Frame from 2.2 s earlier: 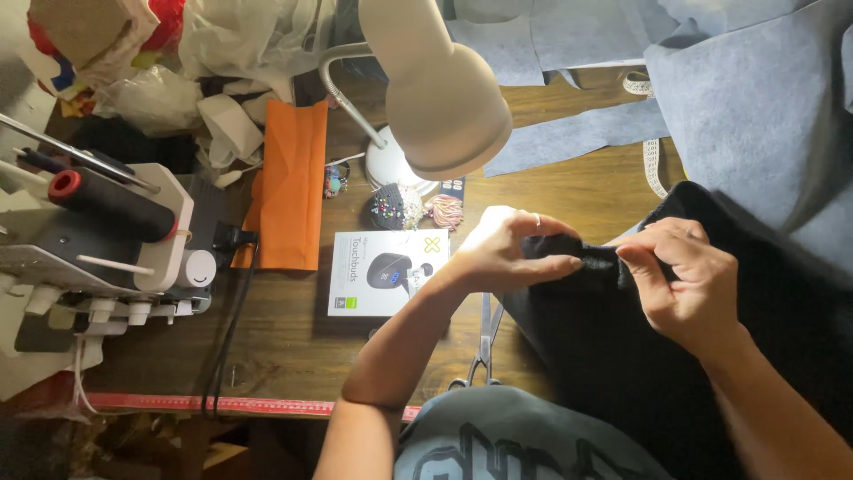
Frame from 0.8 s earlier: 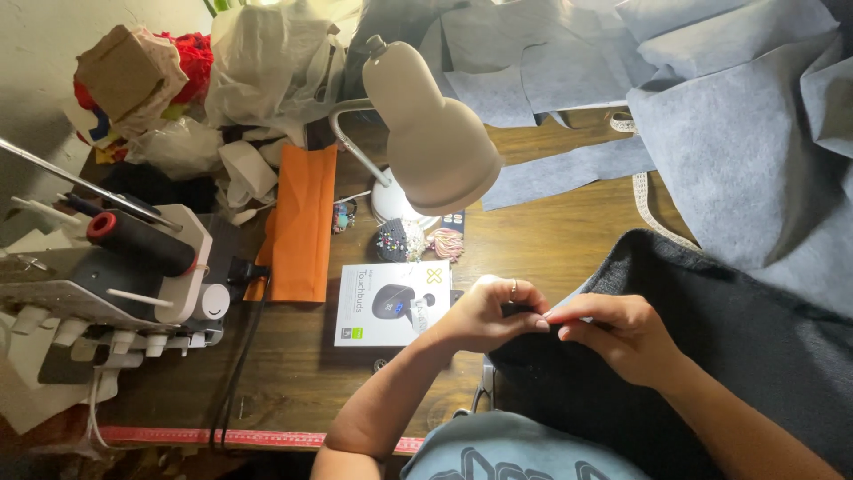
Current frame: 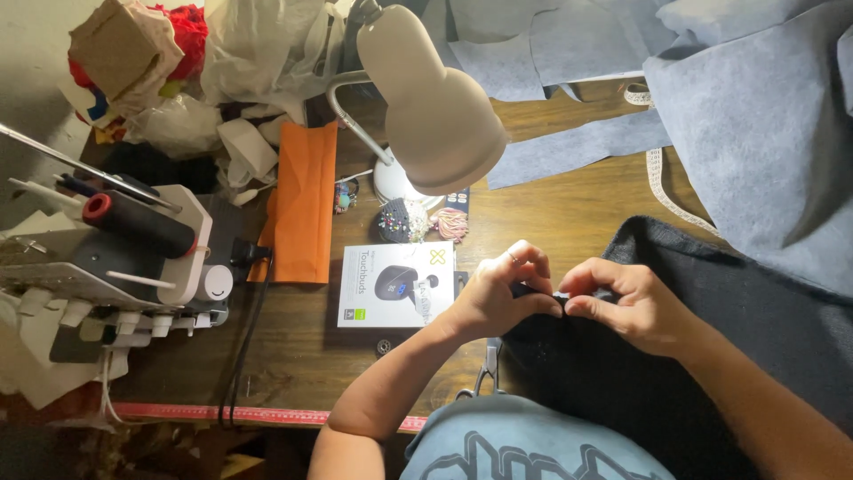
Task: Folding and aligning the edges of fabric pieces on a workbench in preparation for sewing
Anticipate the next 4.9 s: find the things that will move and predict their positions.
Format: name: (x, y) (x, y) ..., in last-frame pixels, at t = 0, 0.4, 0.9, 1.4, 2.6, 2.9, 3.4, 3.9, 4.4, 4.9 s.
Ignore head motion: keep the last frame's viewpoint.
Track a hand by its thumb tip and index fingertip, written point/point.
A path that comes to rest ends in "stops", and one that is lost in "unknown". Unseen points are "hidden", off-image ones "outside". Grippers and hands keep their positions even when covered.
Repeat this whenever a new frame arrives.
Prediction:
black fabric piece with gray lining: (686, 360) (658, 374) (685, 372) (676, 365) (677, 371) (668, 377) (705, 358) (721, 348) (723, 351) (718, 342)
left hand: (557, 308)/(543, 278) (551, 286)/(522, 272) (544, 307)/(543, 298) (554, 313)/(546, 274) (530, 300)/(516, 303) (560, 301)/(542, 308) (560, 326)/(553, 306) (553, 313)/(550, 303) (559, 318)/(539, 290) (558, 307)/(554, 295)
right hand: (570, 305)/(566, 301) (622, 291)/(633, 293) (568, 306)/(571, 309) (557, 313)/(546, 302) (652, 304)/(656, 304) (585, 312)/(583, 307) (569, 325)/(550, 313) (574, 311)/(565, 315) (564, 320)/(546, 298) (588, 307)/(576, 298)

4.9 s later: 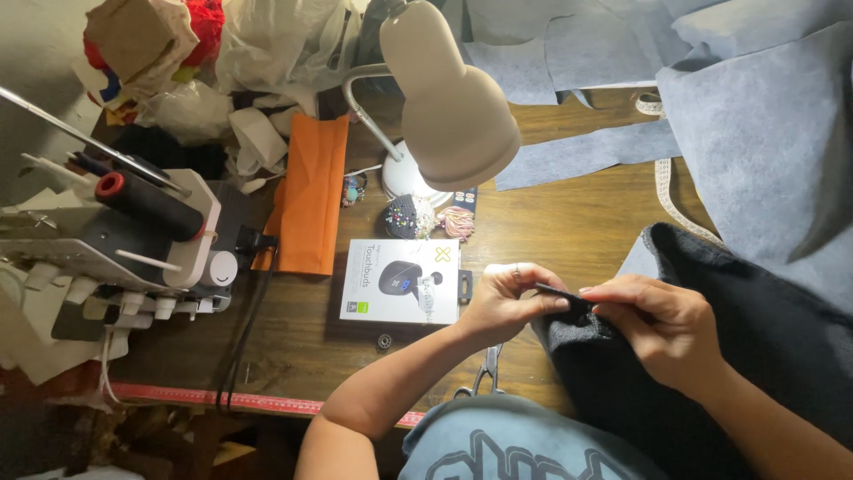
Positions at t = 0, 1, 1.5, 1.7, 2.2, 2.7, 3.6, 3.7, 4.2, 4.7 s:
black fabric piece with gray lining: (726, 349) (715, 352) (713, 350) (712, 349) (721, 350) (683, 385) (683, 379) (669, 374) (695, 392) (752, 362)
thin black elastic cord: hidden hidden hidden hidden hidden hidden (496, 238) (459, 233) (462, 283) (370, 253)
left hand: (566, 307)/(563, 296) (572, 329)/(572, 318) (565, 326)/(576, 310) (561, 304)/(568, 306) (563, 308)/(573, 306) (528, 274)/(531, 276) (463, 228)/(473, 231) (431, 222)/(436, 219) (435, 241)/(427, 252) (280, 232)/(277, 245)
right hand: (597, 309)/(585, 300) (594, 341)/(584, 322) (593, 344)/(581, 327) (594, 340)/(580, 324) (597, 330)/(594, 300) (631, 313)/(627, 313) (629, 297)/(634, 300) (641, 300)/(650, 292) (613, 308)/(627, 298) (787, 248)/(790, 238)

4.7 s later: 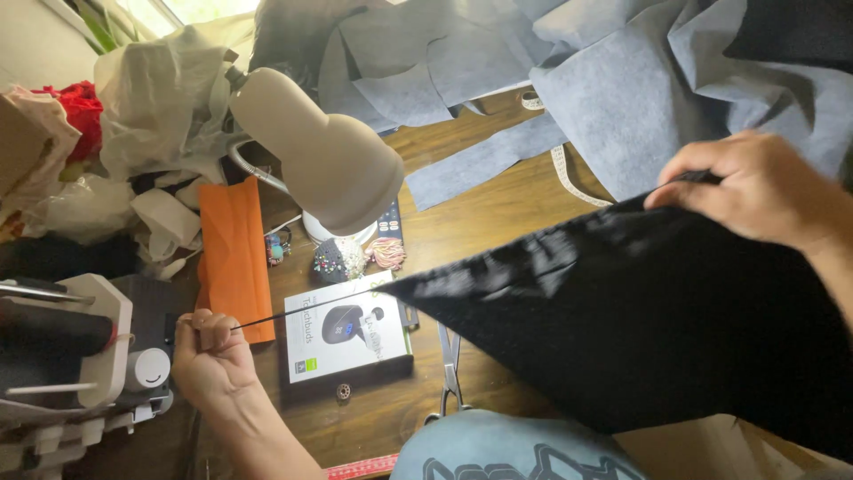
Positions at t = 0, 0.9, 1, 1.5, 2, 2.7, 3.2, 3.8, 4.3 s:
black fabric piece with gray lining: (653, 320) (592, 354) (592, 352) (602, 339) (718, 367) (667, 357) (624, 387) (711, 417) (739, 396)
thin black elastic cord: (300, 309) (323, 340) (312, 344) (297, 340) hidden hidden hidden hidden hidden
left hand: (196, 317)/(195, 331) (263, 316)/(269, 315) (250, 322)/(254, 325) (238, 335)/(232, 337) (483, 343)/(481, 306) (535, 362)/(531, 347) (416, 337)/(405, 341) (469, 354)/(469, 348) (543, 300)/(551, 291)
right hand: (650, 211)/(651, 202) (547, 262)/(545, 256) (567, 246)/(562, 245) (618, 230)/(610, 222) (518, 354)/(510, 320) (763, 204)/(754, 224) (684, 346)/(673, 337) (828, 319)/(816, 308) (810, 192)/(762, 146)

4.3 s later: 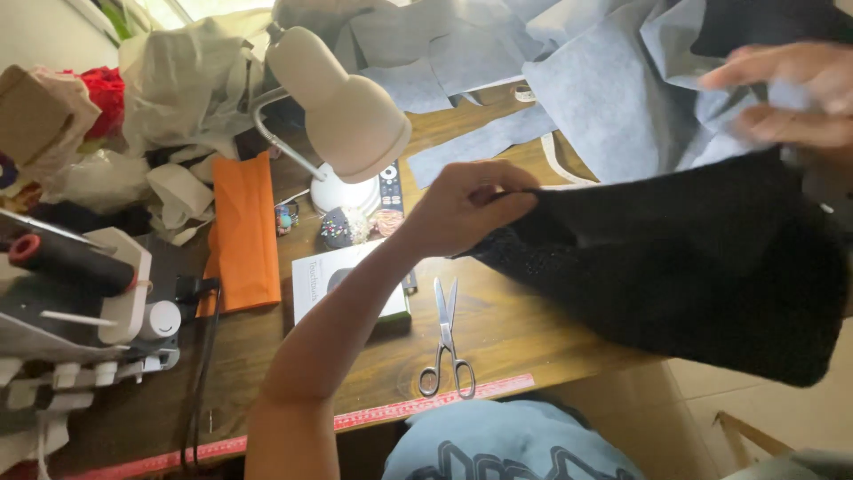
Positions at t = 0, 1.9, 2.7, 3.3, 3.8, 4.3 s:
black fabric piece with gray lining: (680, 260) (629, 273) (603, 285) (613, 286) (614, 282) (624, 273)
thin black elastic cord: hidden hidden (471, 238) (491, 239) (503, 226) (515, 234)
left hand: (529, 201)/(535, 196) (502, 235)/(506, 241) (440, 241)/(455, 258) (450, 242)/(474, 244) (499, 233)/(499, 232) (512, 238)/(519, 241)
right hand: (741, 123)/(706, 92) (581, 185)/(568, 146) (513, 230)/(502, 224) (518, 231)/(516, 233) (520, 225)/(518, 227) (527, 235)/(523, 236)

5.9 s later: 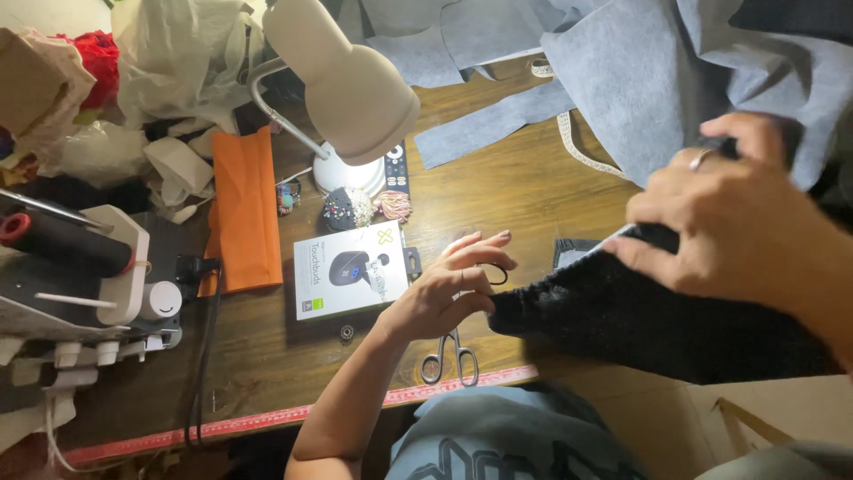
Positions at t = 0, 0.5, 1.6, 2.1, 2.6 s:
black fabric piece with gray lining: (686, 313) (617, 329) (544, 342) (549, 378) outside
thin black elastic cord: (501, 273) hidden hidden hidden (781, 318)
left hand: (492, 296)/(483, 303) (458, 218)/(447, 218) (409, 280)/(409, 263) (348, 323)/(368, 289) outside
right hand: (606, 252)/(640, 231) (679, 475)/(663, 443) (680, 436)/(693, 434) outside outside

